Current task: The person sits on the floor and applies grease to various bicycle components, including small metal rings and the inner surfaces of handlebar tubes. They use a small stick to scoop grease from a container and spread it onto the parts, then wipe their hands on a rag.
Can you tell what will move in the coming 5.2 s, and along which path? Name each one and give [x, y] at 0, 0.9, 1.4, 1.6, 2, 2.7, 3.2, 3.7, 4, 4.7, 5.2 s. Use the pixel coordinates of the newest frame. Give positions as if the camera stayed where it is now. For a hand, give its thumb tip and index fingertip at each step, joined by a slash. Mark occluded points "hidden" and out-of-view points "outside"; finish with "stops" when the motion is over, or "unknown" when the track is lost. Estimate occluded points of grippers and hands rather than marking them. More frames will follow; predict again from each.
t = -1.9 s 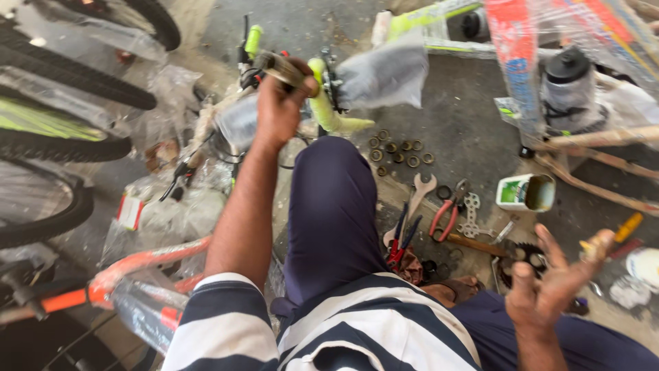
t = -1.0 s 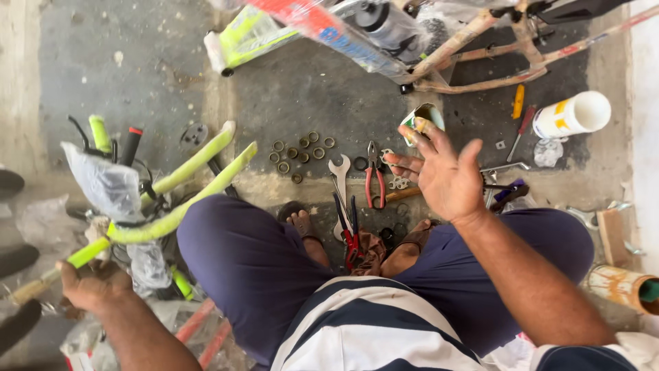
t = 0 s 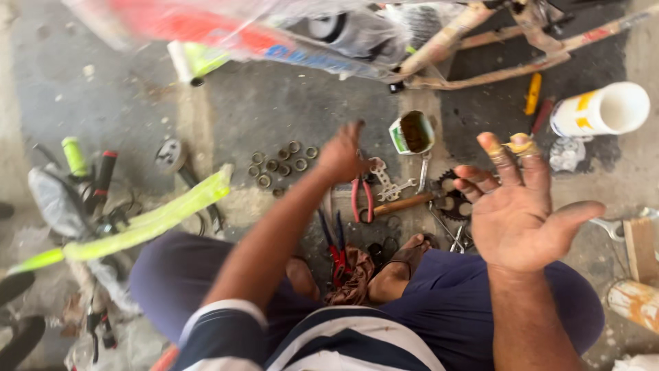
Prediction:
white and green grease container: [412, 133] [426, 133] [319, 195] [305, 195] [315, 200] [319, 202] [322, 204] [313, 209] [310, 212] [315, 220] [316, 213]
left hand: [382, 163]/[360, 116] [419, 164]/[405, 115] [342, 201]/[342, 147] [331, 202]/[329, 145] [335, 207]/[336, 149] [332, 208]/[335, 150] [340, 203]/[338, 153] [334, 205]/[336, 155] [336, 205]/[346, 162] [336, 205]/[353, 174] [349, 207]/[346, 162]
right hand: [603, 209]/[520, 148] [522, 195]/[501, 132] [355, 276]/[387, 183] [356, 295]/[393, 198] [385, 308]/[406, 206] [358, 267]/[354, 216] [420, 271]/[365, 230] [342, 263]/[368, 210] [367, 244]/[352, 227] [362, 257]/[360, 225] [344, 281]/[357, 232]

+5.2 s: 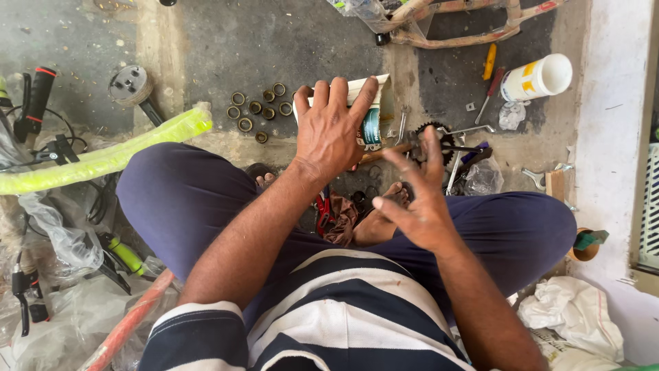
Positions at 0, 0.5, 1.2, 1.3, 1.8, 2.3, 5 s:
white and green grease container: [364, 111] [380, 109] [374, 113] [378, 121] [382, 122] [394, 120] hidden
pinkish-brown rag: [339, 218] [339, 218] [339, 218] [339, 218] [339, 218] [339, 218] [400, 180]
left hand: [370, 129]/[374, 75] [387, 150]/[381, 74] [362, 149]/[372, 79] [371, 154]/[376, 85] [380, 155]/[382, 84] [389, 149]/[391, 82] [384, 168]/[383, 150]
right hand: [372, 199]/[387, 144] [398, 196]/[399, 136] [378, 171]/[413, 119] [387, 160]/[404, 121] [491, 192]/[436, 135] [441, 192]/[471, 119] [536, 188]/[583, 159]

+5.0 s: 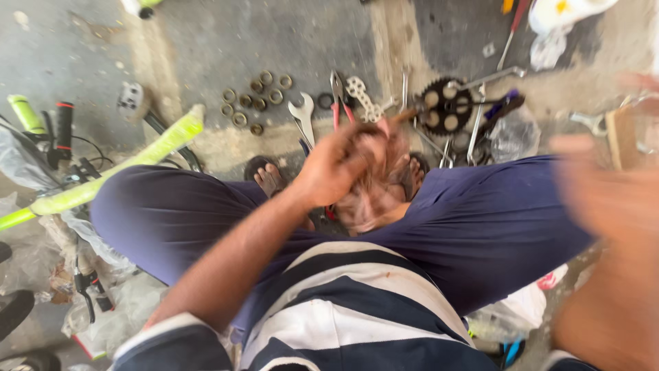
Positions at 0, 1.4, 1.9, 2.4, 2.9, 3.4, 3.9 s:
pinkish-brown rag: [371, 180] [324, 178] [319, 179] [347, 194] [262, 145] [276, 144] [321, 186]
left hand: [373, 158]/[375, 135] [320, 139]/[341, 150] [290, 136]/[305, 140] [352, 172]/[342, 182] [254, 121]/[264, 112] [293, 133]/[306, 127] [307, 127]/[325, 149]
right hand: [562, 166]/[629, 124] [335, 204]/[305, 198] [336, 193]/[312, 178] [372, 211]/[368, 195] [364, 199]/[340, 183] [329, 238]/[306, 201] [333, 219]/[312, 210]

